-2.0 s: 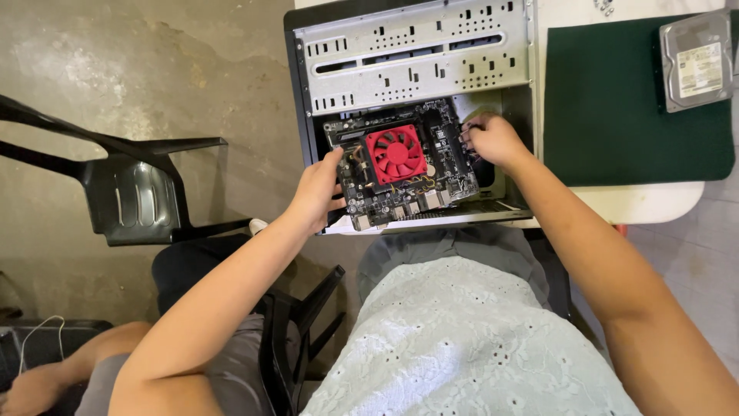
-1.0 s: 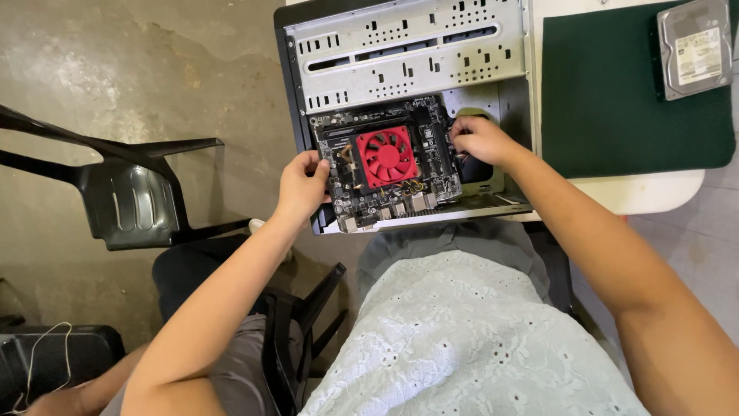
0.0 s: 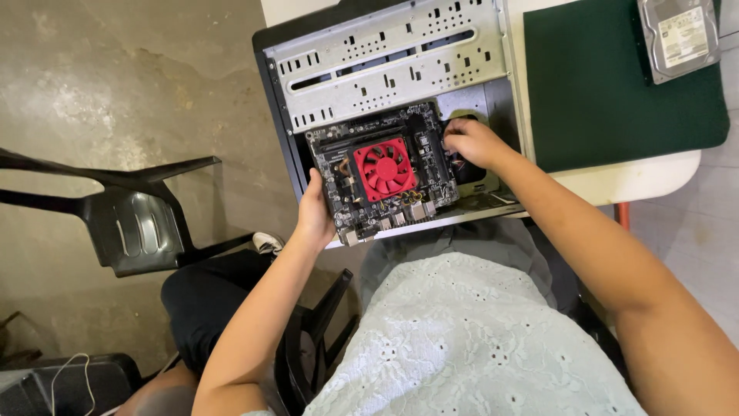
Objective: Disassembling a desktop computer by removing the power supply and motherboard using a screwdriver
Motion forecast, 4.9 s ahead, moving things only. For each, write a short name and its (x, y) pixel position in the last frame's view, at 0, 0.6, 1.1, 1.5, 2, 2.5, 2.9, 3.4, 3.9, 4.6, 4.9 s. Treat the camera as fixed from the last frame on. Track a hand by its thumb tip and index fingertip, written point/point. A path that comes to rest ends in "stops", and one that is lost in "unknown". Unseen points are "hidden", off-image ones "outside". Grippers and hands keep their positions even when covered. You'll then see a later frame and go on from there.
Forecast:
motherboard with red fan: (383, 172) (384, 173) (386, 172) (386, 172) (391, 175) (401, 196) (463, 197) (652, 111) (608, 97) (594, 82) (597, 85)
left hand: (310, 165)/(342, 164) (310, 163)/(350, 164) (309, 168)/(347, 174) (312, 163)/(354, 170) (303, 178)/(334, 183) (316, 187)/(355, 194) (364, 147)/(407, 156) outside outside/(605, 25) outside/(607, 5) (651, 1)/(603, 12)
right hand: (440, 146)/(440, 143) (443, 145)/(442, 144) (448, 155)/(459, 150) (454, 161)/(460, 158) (466, 141)/(464, 137) (469, 145)/(460, 138) (572, 193)/(569, 160) (687, 198)/(678, 185) (648, 155)/(630, 159) (627, 130)/(605, 140) (633, 130)/(610, 141)

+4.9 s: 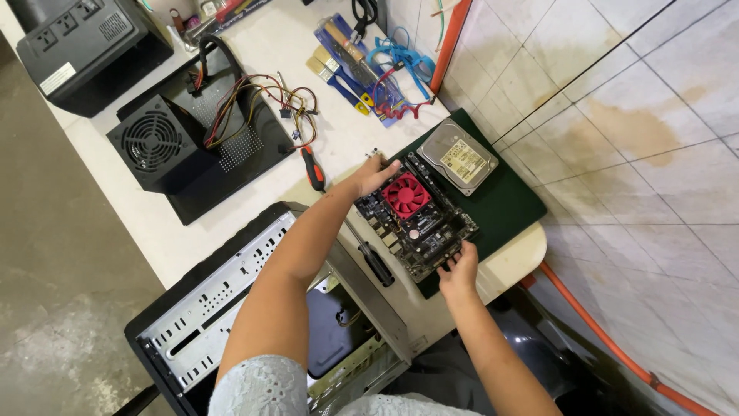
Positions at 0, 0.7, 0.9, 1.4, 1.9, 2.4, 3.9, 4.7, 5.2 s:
left hand: (405, 161)/(391, 166) (412, 165)/(391, 175) (409, 166)/(388, 159) (236, 335)/(207, 315) (236, 406)/(206, 405) (194, 415)/outside (370, 218)/(365, 225) (372, 205)/(368, 216) (372, 205)/(373, 212)
right hand: (464, 235)/(460, 242) (444, 240)/(452, 239) (440, 242)/(450, 241) (423, 264)/(425, 251) (352, 296)/(342, 273) (350, 317)/(348, 287) (450, 184)/(467, 128) (454, 171)/(456, 155) (438, 174)/(449, 174)

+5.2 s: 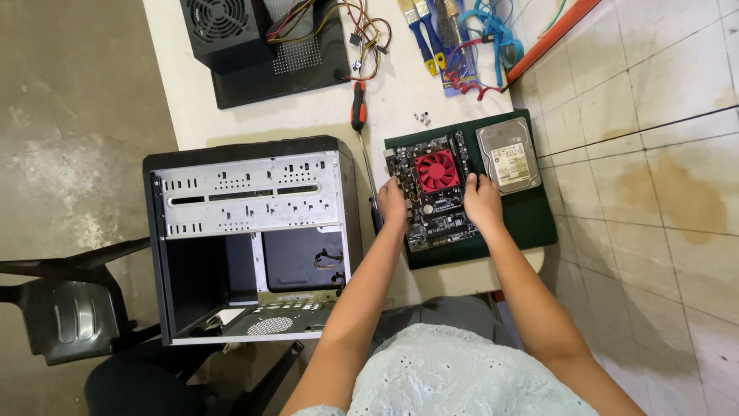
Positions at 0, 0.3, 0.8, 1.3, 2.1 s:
open computer case: (253, 240) (253, 240) (253, 240) (253, 240) (223, 250)
left hand: (395, 175)/(393, 181) (395, 176)/(392, 180) (401, 176)/(393, 179) (218, 265)/(184, 251) (110, 354)/(80, 333)
right hand: (470, 173)/(479, 177) (478, 174)/(478, 180) (470, 184)/(478, 180) (371, 235)/(376, 211) (328, 237)/(331, 237)

